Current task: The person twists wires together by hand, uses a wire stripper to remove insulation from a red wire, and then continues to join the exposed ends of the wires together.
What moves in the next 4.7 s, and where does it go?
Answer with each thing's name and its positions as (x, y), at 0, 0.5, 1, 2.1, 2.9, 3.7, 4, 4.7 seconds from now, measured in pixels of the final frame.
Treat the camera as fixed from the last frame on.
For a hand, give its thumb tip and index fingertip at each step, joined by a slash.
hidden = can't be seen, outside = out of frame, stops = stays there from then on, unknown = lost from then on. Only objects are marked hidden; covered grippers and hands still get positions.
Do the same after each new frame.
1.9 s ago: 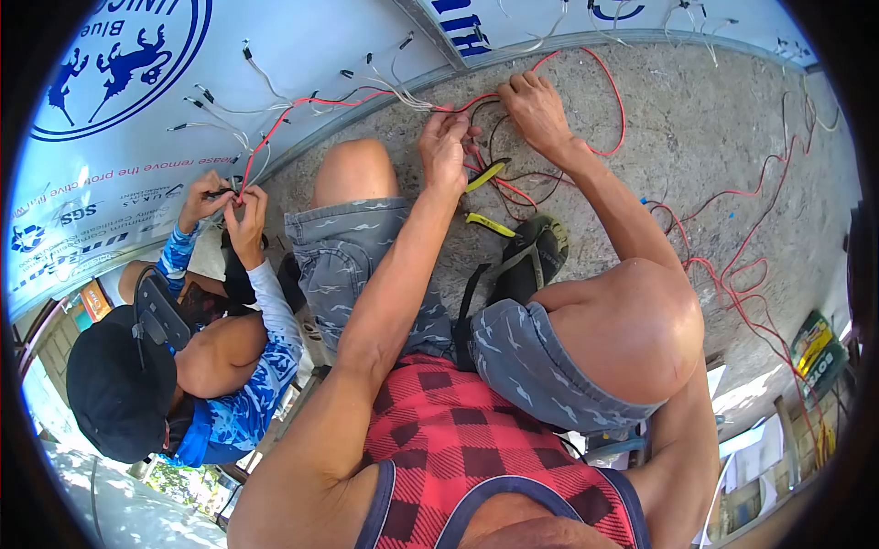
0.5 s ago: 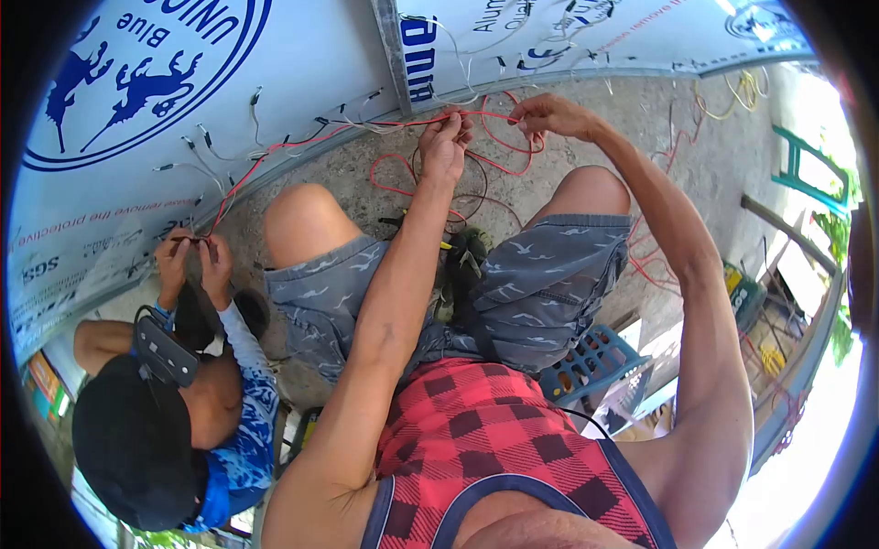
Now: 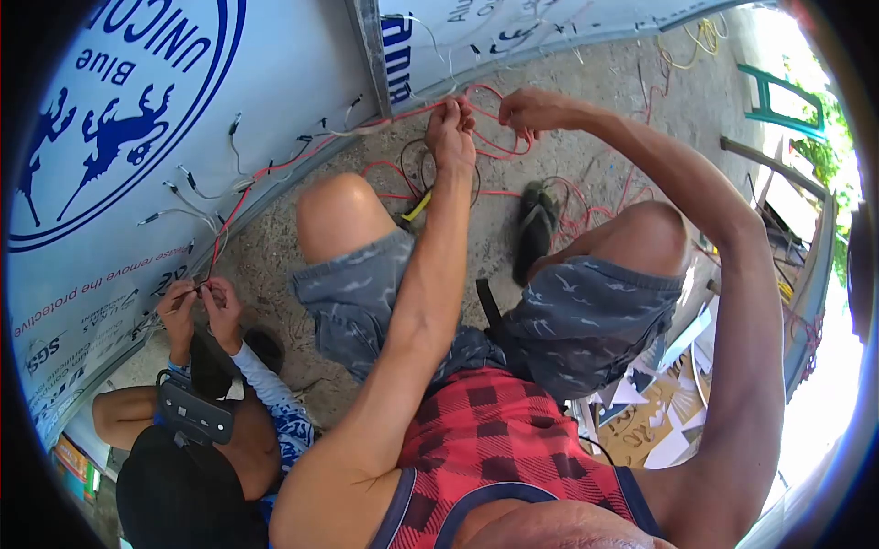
long red wire: (483, 110) (455, 112) (444, 110) (447, 111) (446, 112) (444, 85) (442, 84) (447, 90)
long black wire: (478, 178) (477, 163) (478, 161) (486, 165) (487, 169) stops
left hand: (449, 98)/(450, 97) (444, 116)/(442, 115) (454, 113)/(453, 114) (449, 113)/(443, 112) (448, 115)/(443, 112) (443, 89)/(441, 85) (443, 83)/(439, 81) (450, 90)/(446, 85)
right hand: (514, 126)/(507, 127) (471, 103)/(465, 100) (460, 109)/(457, 101) (462, 112)/(460, 105) (459, 115)/(460, 107) (455, 89)/(449, 79) (459, 88)/(457, 80) (459, 95)/(462, 84)

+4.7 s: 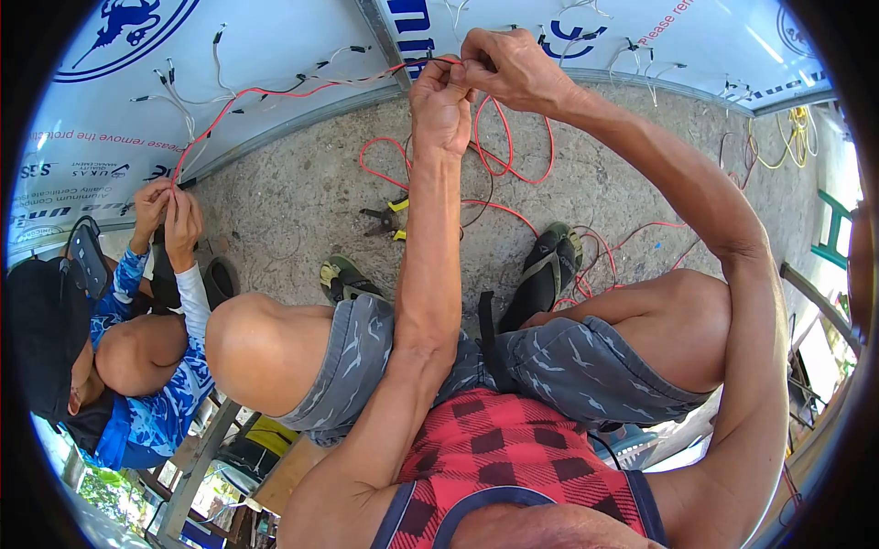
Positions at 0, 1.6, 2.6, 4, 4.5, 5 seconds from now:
yellow-handled wire stripper: (389, 220) (389, 220) (389, 220) (456, 124) stops
long red wire: (455, 62) (456, 59) (467, 103) (427, 88) stops
long black wire: (490, 176) (486, 171) (418, 135) (414, 144) stops
left hand: (460, 64)/(458, 59) (456, 85)/(458, 86) (428, 87)/(423, 85) (421, 98)/(418, 93) stops
right hand: (464, 68)/(475, 59) (470, 54)/(471, 55) (443, 219)/(437, 205) (471, 141)/(464, 162) (474, 135)/(463, 152) (467, 129)/(473, 161)

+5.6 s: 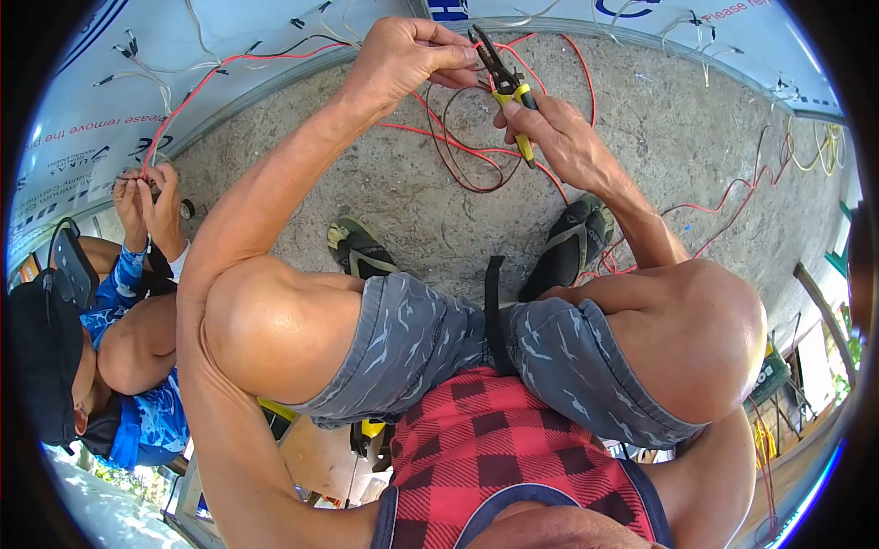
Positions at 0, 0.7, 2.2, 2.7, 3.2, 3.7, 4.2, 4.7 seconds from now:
yellow-handled wire stripper: (510, 88) (519, 84) (542, 109) (533, 81) (532, 75) stops
long red wire: (478, 45) (497, 49) (487, 19) (496, 11) (502, 9) (527, 39) (524, 29) (525, 27)
long black wire: (445, 113) (451, 112) (463, 109) (476, 111) stops
left hand: (473, 52)/(470, 51) (483, 47)/(476, 50) (475, 21)/(469, 27) (485, 19)/(486, 8) (494, 30)/(489, 25) (496, 33)/(490, 32) (501, 34)/(494, 32) (507, 34)/(494, 31)
right hand: (510, 118)/(507, 118) (514, 105)/(528, 116) (551, 118)/(535, 155) (541, 99)/(520, 128) (542, 92)/(521, 117) (534, 93)/(522, 121) (533, 94)/(526, 119) (526, 95)/(539, 110)

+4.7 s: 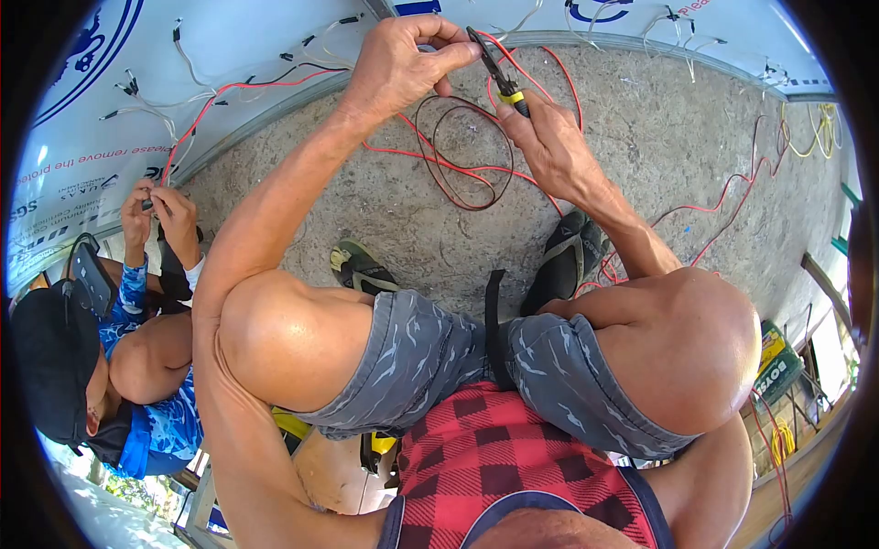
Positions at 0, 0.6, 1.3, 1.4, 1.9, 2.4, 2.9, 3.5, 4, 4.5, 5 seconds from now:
yellow-handled wire stripper: (507, 88) (502, 87) (513, 164) (518, 185) (529, 207) stops
long red wire: (494, 44) (508, 54) (470, 60) (472, 65) (479, 82) (465, 42) (468, 37) (494, 13) (492, 21) (485, 68) (481, 82)
long black wire: (434, 130) (436, 123) (441, 126) (445, 126) (465, 144) (450, 208) (450, 208) (450, 208) (450, 208) (505, 189) (510, 170)
short white wire leads: hidden hidden hidden hidden (506, 40) (506, 40) (494, 67) (507, 41) (497, 52) (490, 77) (483, 53)
left hand: (477, 53)/(467, 52) (455, 43)/(461, 40) (452, 75)/(450, 70) (451, 79)/(452, 73) (459, 96)/(469, 84) (398, 6)/(374, 19) (473, 51)/(475, 45) (507, 68)/(495, 50) (457, 62)/(458, 47) (452, 70)/(456, 67) (470, 83)/(470, 82)
right hand: (500, 111)/(518, 125) (519, 97)/(513, 144) (520, 191)/(529, 170) (531, 209)/(538, 181) (496, 87)/(485, 78) (484, 54)/(482, 53) (483, 50)/(478, 39) (512, 16)/(505, 11) (519, 28)/(503, 17) (513, 80)/(500, 70) (514, 68)/(507, 46)

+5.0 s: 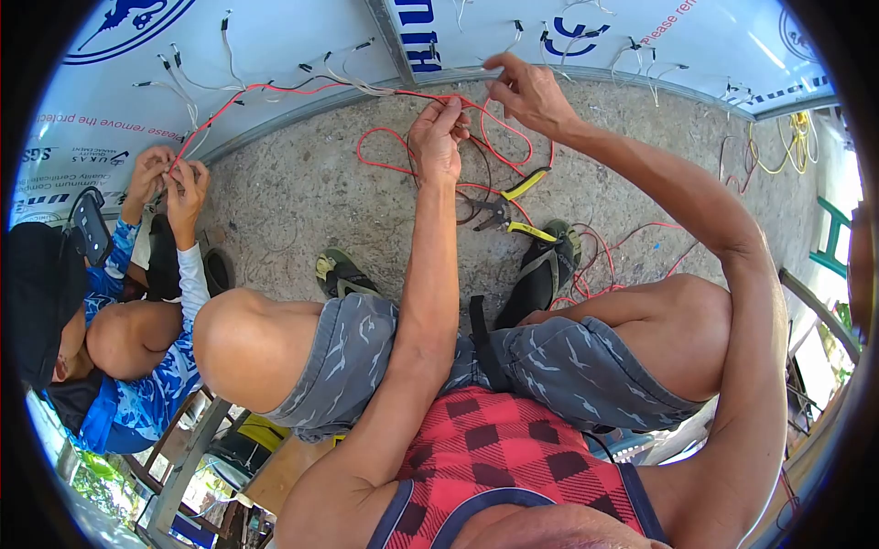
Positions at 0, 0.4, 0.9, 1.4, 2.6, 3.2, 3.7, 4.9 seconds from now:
left hand: (455, 101)/(455, 100) (452, 101)/(456, 100) (453, 100)/(457, 97) (454, 103)/(458, 100) (460, 89)/(461, 86) (456, 89)/(463, 87) (441, 85)/(463, 86) (455, 84)/(467, 89)
right hand: (492, 87)/(487, 69) (481, 89)/(474, 89) (513, 48)/(497, 47) (501, 87)/(492, 66) (475, 73)/(476, 77) (473, 75)/(475, 83) (474, 72)/(475, 78) (470, 74)/(468, 81)

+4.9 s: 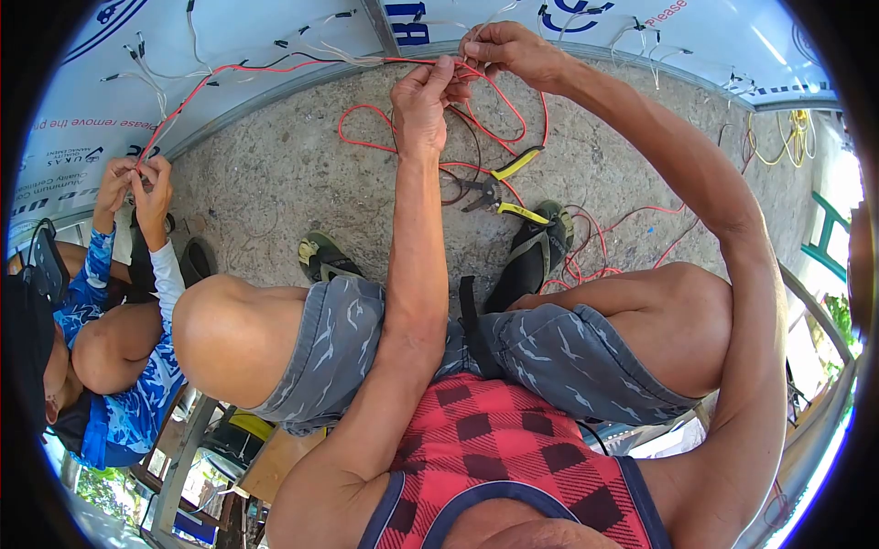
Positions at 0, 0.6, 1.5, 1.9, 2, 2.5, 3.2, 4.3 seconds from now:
long red wire: (459, 63) (457, 62) (466, 60) (474, 46) (469, 51) (469, 55) (469, 49) (462, 56)
short white wire leads: (457, 38) (461, 44) (469, 24) (479, 26) (478, 30) (483, 34) (478, 32) (467, 28)
left hand: (444, 58)/(457, 64) (433, 58)/(456, 62) (453, 51)/(462, 59) (463, 43)/(471, 48) (459, 49)/(466, 52) (460, 49)/(467, 51) (463, 40)/(473, 55) (459, 51)/(455, 39)
right hand: (461, 48)/(459, 55) (464, 46)/(462, 55) (468, 41)/(469, 44) (496, 61)/(489, 50) (485, 60)/(478, 50) (475, 66)/(483, 54) (477, 52)/(474, 48) (463, 46)/(464, 54)

